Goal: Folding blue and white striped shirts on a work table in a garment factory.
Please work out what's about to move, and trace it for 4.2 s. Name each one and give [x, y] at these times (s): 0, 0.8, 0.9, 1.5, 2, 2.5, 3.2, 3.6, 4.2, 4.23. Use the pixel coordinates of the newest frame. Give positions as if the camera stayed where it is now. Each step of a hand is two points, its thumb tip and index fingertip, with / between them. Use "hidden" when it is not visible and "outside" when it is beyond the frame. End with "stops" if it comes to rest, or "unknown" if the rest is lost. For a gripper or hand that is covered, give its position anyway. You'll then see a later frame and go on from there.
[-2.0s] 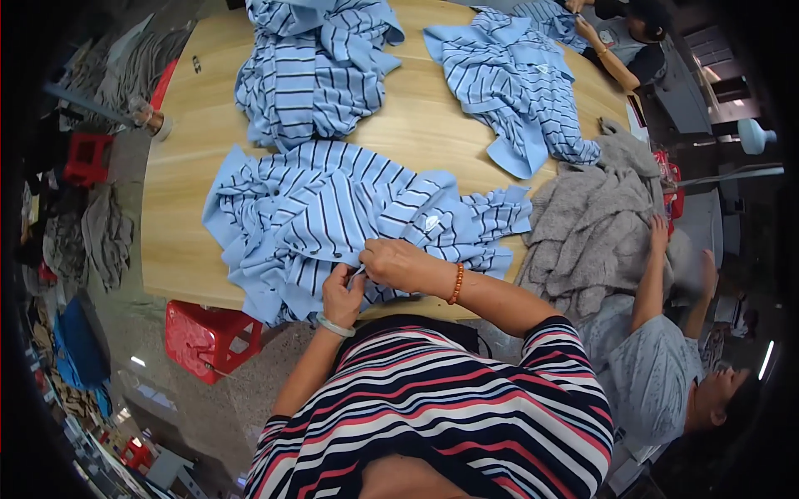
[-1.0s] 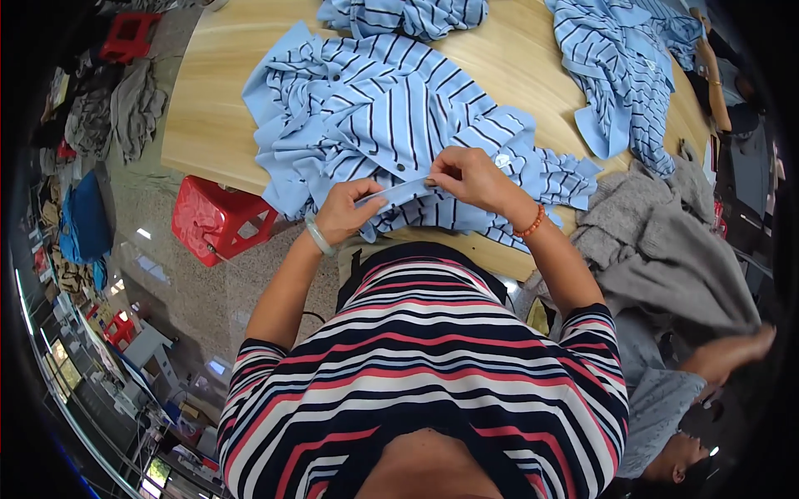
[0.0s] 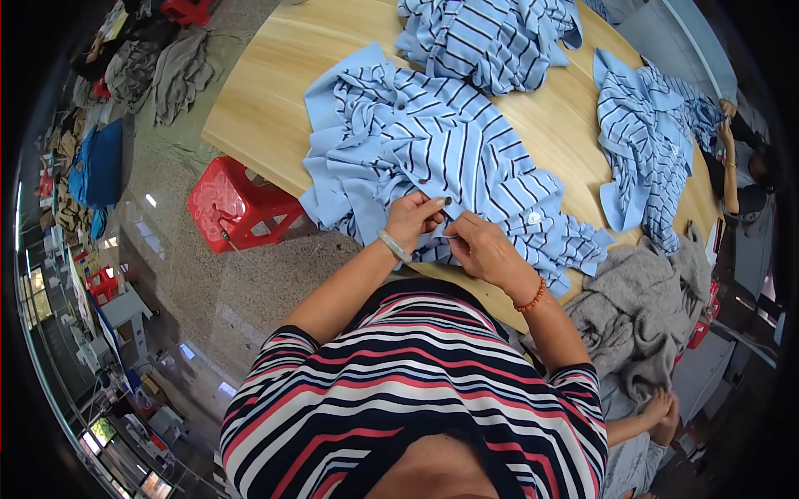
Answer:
left hand: [440, 199]/[440, 202] [442, 214]/[445, 218] [442, 212]/[443, 218] [444, 214]/[447, 219] [446, 224]/[435, 226] [440, 215]/[432, 216] [415, 241]/[415, 232] [427, 207]/[425, 211] [427, 223]/[424, 228] [428, 225]/[422, 231]
right hand: [457, 243]/[454, 235] [454, 231]/[453, 219] [454, 229]/[453, 218] [455, 229]/[454, 219] [460, 231]/[458, 224] [458, 225]/[459, 222] [435, 242]/[436, 237] [439, 246]/[437, 240] [439, 236]/[436, 221] [439, 235]/[437, 220]

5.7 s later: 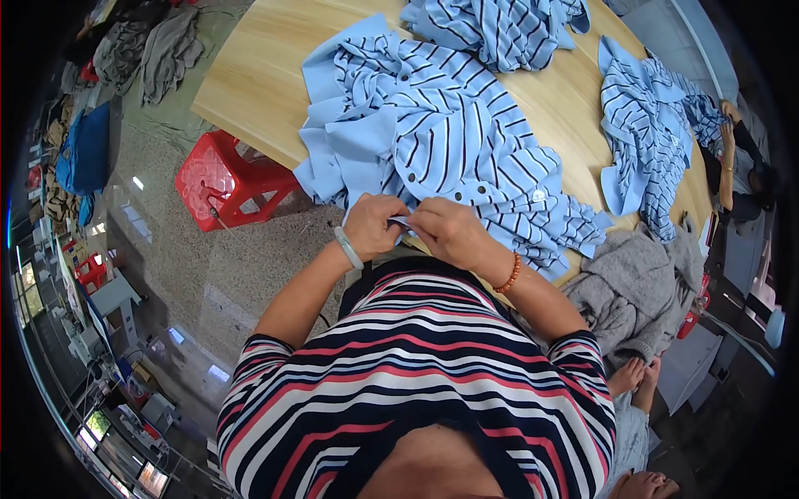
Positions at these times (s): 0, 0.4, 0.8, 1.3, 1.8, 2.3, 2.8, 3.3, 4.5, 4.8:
left hand: [400, 224]/[404, 216] [415, 177]/[410, 185] [418, 195]/[425, 193] [419, 211]/[423, 205] [418, 201]/[407, 203] [395, 213]/[393, 212] [392, 225]/[395, 217] [391, 195]/[389, 190] [400, 214]/[402, 199] [393, 210]/[395, 205]
right hand: [418, 228]/[417, 222] [422, 229]/[423, 222] [427, 210]/[423, 199] [429, 212]/[426, 199] [439, 203]/[431, 198] [414, 212]/[404, 196] [407, 230]/[402, 222] [406, 222]/[404, 211] [418, 219]/[422, 211] [419, 218]/[416, 207]

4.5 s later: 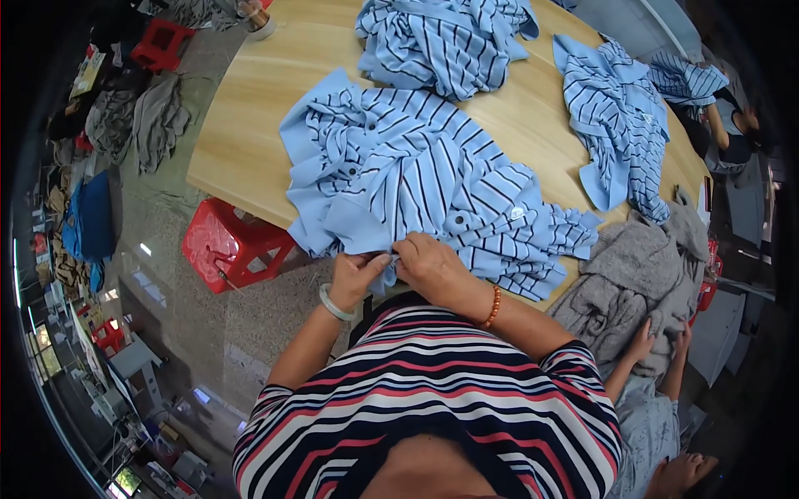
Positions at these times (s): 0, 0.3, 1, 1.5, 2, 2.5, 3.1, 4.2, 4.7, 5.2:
light blue striped button-up shirt: [442, 202] [440, 204] [436, 211] [478, 222] [563, 172] [518, 215] hidden hidden hidden hidden
light blue striped button-up shirt: hidden hidden hidden hidden hidden [405, 225] [416, 223] [435, 224] [450, 220] [460, 221]
left hand: [387, 259]/[387, 245] [381, 256]/[382, 251] [370, 264]/[378, 252] [449, 281]/[436, 208] [500, 199]/[507, 155] [386, 245]/[386, 237] [346, 222]/[341, 198] [444, 252]/[444, 226] [441, 258]/[441, 253] [432, 229]/[434, 237]
right hand: [403, 262]/[404, 253] [404, 260]/[399, 250] [405, 265]/[399, 239] [510, 231]/[510, 208] [535, 223]/[546, 171] [556, 195]/[548, 166] [484, 215]/[478, 188] [462, 239]/[457, 232] [457, 258]/[455, 251] [450, 255]/[446, 246]

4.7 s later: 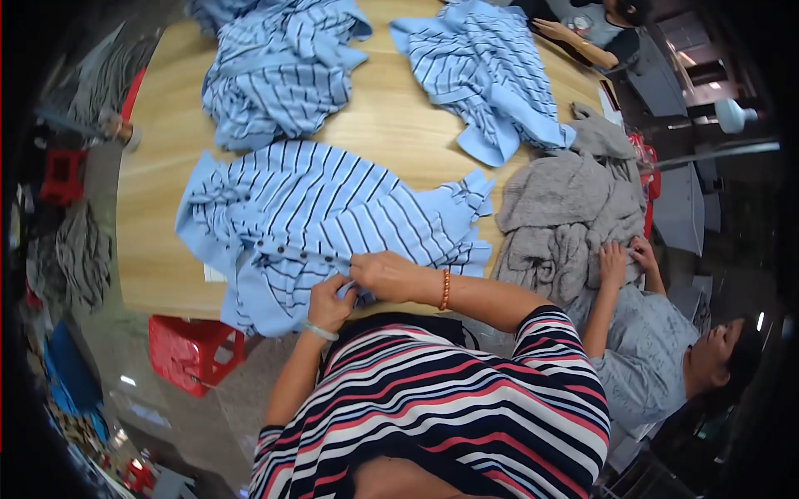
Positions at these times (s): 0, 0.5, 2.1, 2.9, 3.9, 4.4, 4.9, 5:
left hand: [356, 288]/[355, 283] [337, 265]/[343, 272] [349, 273]/[342, 281] [341, 297]/[338, 291] [341, 275]/[347, 275] [346, 289]/[337, 293] [336, 278]/[329, 283] [333, 285]/[331, 287]
right hand: [369, 283]/[364, 277] [359, 283]/[353, 277] [366, 270]/[365, 268] [350, 283]/[344, 280] [353, 285]/[346, 276] [359, 286]/[357, 281] [354, 279]/[352, 277] [352, 281]/[356, 277]

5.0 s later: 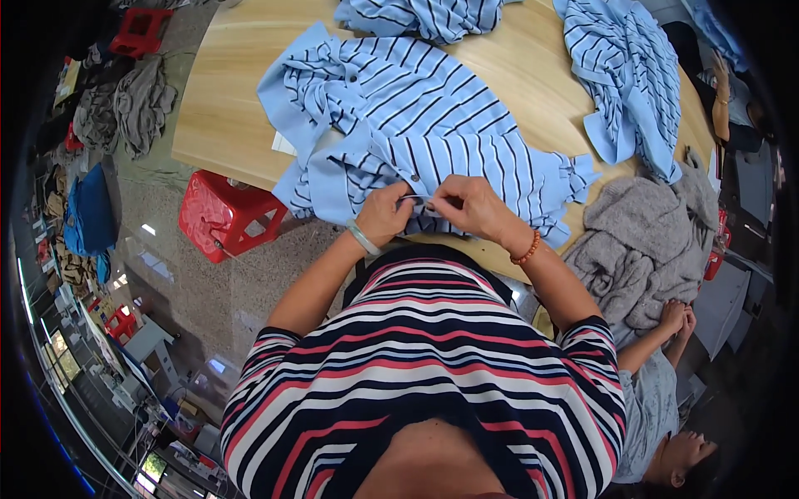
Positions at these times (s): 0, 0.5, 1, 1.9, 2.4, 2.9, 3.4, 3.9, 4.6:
light blue striped button-up shirt: [449, 172] [445, 174] [444, 167] [448, 166] [447, 163] [439, 173] [436, 175] stops
left hand: [413, 199]/[409, 200] [402, 220]/[405, 211] [396, 192]/[397, 190] [394, 216]/[395, 207] [391, 205]/[386, 209] [381, 222]/[381, 219] [383, 228]/[385, 221] [387, 188]/[386, 190] [386, 209]/[391, 203]
right hand: [438, 203]/[442, 201] [417, 217]/[415, 210] [420, 232]/[416, 224] [407, 212]/[411, 204] [415, 215]/[412, 207] [405, 214]/[402, 204] [400, 231]/[396, 225] [405, 233]/[402, 225] [399, 225]/[393, 216]

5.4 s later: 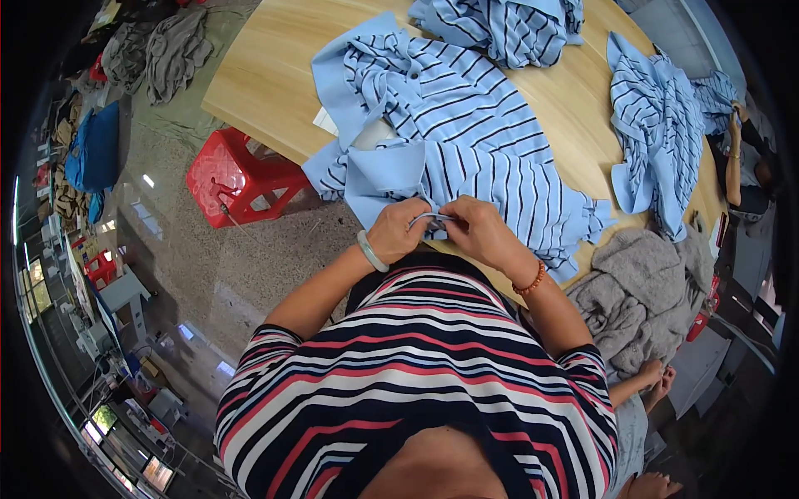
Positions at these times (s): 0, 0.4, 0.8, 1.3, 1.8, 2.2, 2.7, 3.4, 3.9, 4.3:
light blue striped button-up shirt: [477, 190] [475, 185] [474, 185] [473, 190] [484, 188] [493, 193] [488, 191] [496, 197] [457, 217] [492, 206]
left hand: [428, 220]/[426, 214] [428, 215]/[426, 212] [411, 221]/[411, 221] [405, 230]/[410, 228] [406, 207]/[407, 210] [404, 202]/[410, 196] [407, 204]/[408, 204] [405, 208]/[412, 190] [367, 174]/[393, 148] [426, 210]/[434, 181]
right hand: [449, 223]/[448, 215] [450, 219]/[446, 214] [434, 217]/[427, 199] [425, 237]/[425, 231] [427, 234]/[424, 224] [419, 216]/[420, 206] [421, 210]/[426, 202] [422, 220]/[425, 218] [504, 218]/[513, 159] [536, 229]/[527, 190]

